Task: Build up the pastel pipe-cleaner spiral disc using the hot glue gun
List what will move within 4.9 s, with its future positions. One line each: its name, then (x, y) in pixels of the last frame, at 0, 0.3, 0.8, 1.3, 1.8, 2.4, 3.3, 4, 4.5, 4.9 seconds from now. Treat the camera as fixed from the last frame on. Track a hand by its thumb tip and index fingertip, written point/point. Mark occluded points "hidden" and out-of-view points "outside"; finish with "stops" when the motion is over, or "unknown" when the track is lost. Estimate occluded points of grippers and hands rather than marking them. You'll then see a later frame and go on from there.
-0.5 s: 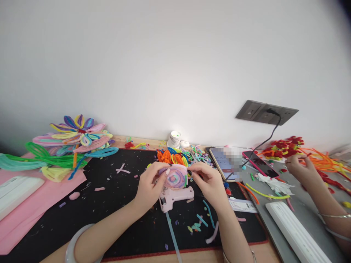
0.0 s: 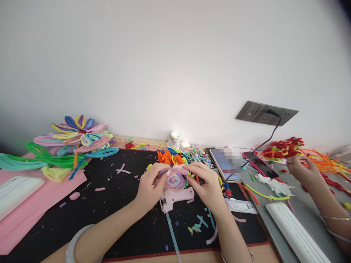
pastel pipe-cleaner spiral disc: (175, 179) (175, 178) (175, 175) (175, 179) (175, 179) (175, 180) (175, 182) (166, 169) (174, 186) (175, 187)
left hand: (166, 172)/(171, 170) (166, 173)/(171, 170) (166, 170)/(167, 165) (168, 173)/(172, 168) (168, 172)/(171, 168) (169, 173)/(171, 168) (168, 173)/(169, 171) (160, 164)/(161, 158) (170, 178)/(176, 175) (171, 179)/(175, 177)
right hand: (187, 175)/(181, 168) (187, 175)/(181, 168) (187, 175)/(182, 162) (186, 177)/(179, 167) (186, 176)/(181, 167) (187, 176)/(181, 168) (185, 178)/(179, 171) (187, 177)/(184, 163) (186, 175)/(183, 179) (190, 173)/(186, 177)

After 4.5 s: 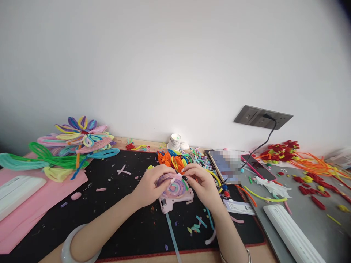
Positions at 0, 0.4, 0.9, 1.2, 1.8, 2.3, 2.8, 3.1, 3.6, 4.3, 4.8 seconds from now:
pastel pipe-cleaner spiral disc: (174, 186) (175, 187) (166, 170) (157, 159) (162, 166) stops
pink hot glue gun: (173, 200) (173, 200) (173, 200) (170, 196) (196, 169) (192, 167) (192, 167) (192, 167) (197, 169) stops
left hand: (170, 178)/(176, 176) (171, 180)/(175, 178) (161, 163)/(161, 159) (151, 152)/(148, 149) (157, 161)/(159, 158) (159, 164)/(163, 161) stops
right hand: (186, 175)/(183, 179) (189, 174)/(186, 178) (188, 177)/(184, 170) (183, 203)/(169, 188) (190, 172)/(190, 174) (188, 173)/(187, 174) (188, 173)/(186, 174) (189, 172)/(187, 175) (190, 171)/(191, 178) stops

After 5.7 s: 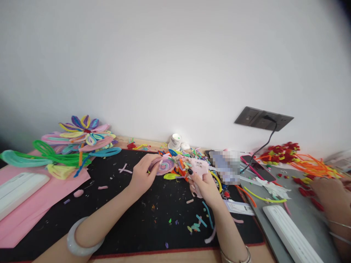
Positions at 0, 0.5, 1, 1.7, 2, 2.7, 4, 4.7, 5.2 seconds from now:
pastel pipe-cleaner spiral disc: (163, 165) (162, 164) (160, 161) (163, 160) (177, 173) (177, 175) (175, 174) (162, 157) (168, 163)
pink hot glue gun: (196, 167) (197, 167) (197, 167) (173, 198) stops
left hand: (157, 162)/(161, 158) (157, 161)/(160, 158) (155, 158)/(155, 153) (157, 155)/(151, 151) (170, 169)/(167, 164) (168, 171)/(171, 167) (167, 172)/(169, 165) (157, 156)/(150, 151) (161, 164)/(159, 156)
right hand: (190, 171)/(192, 177) (190, 170)/(191, 177) (190, 172)/(189, 174) (182, 182)/(179, 171) (183, 176)/(189, 183) (183, 179)/(188, 184) (184, 175)/(183, 176) (202, 160)/(196, 160) (202, 159)/(200, 158)

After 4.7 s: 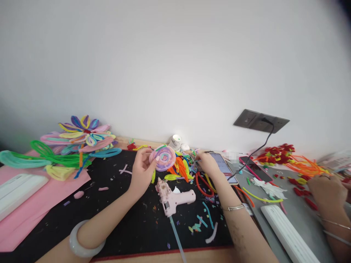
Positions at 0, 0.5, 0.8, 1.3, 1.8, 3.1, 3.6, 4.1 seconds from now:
pastel pipe-cleaner spiral disc: (163, 159) (169, 164) (172, 169) (175, 173) stops
short light-blue pipe-cleaner piece: hidden hidden (201, 156) (187, 157) (181, 164) (178, 166) stops
left hand: (159, 158)/(152, 152) (162, 165)/(160, 157) (164, 169)/(166, 163) (167, 172)/(170, 166) stops
right hand: (202, 161)/(195, 161) (202, 160)/(200, 159) (205, 155)/(205, 155) (196, 162)/(189, 160) (187, 162)/(180, 165) (189, 164)/(183, 166) (188, 167)/(181, 163) (183, 168)/(176, 164)

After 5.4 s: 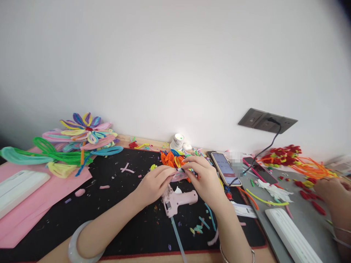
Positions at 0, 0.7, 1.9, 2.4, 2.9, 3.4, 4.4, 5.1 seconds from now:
pastel pipe-cleaner spiral disc: (179, 175) (179, 177) (179, 181) (179, 181) (179, 181) (178, 174) (156, 156) (163, 168)
pink hot glue gun: (176, 200) (176, 200) (176, 200) (176, 200) (176, 200) (176, 200) hidden (198, 171)
short light-blue pipe-cleaner piece: hidden (182, 166) (181, 169) (181, 168) (180, 170) (178, 162) hidden (165, 161)
left hand: (171, 176)/(178, 172) (171, 175)/(174, 168) (172, 175)/(174, 170) (172, 175)/(174, 171) (172, 175)/(174, 173) (170, 169)/(169, 164) (150, 153)/(144, 146) (159, 167)/(162, 162)
right hand: (187, 168)/(181, 171) (190, 170)/(184, 165) (188, 172)/(183, 169) (188, 172)/(183, 169) (188, 171)/(184, 171) (186, 174)/(185, 162) unknown

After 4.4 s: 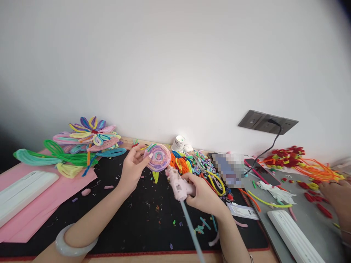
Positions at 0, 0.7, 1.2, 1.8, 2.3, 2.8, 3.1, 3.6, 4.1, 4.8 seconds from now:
pastel pipe-cleaner spiral disc: (157, 157) (165, 169) stops
left hand: (152, 154)/(146, 147) (160, 167)/(163, 162) (160, 167)/(163, 163) (158, 166)/(161, 162) (158, 167)/(161, 163) (159, 168)/(163, 164) (158, 167)/(161, 163) (157, 165)/(159, 162) (159, 168)/(163, 166) (158, 167)/(161, 165)

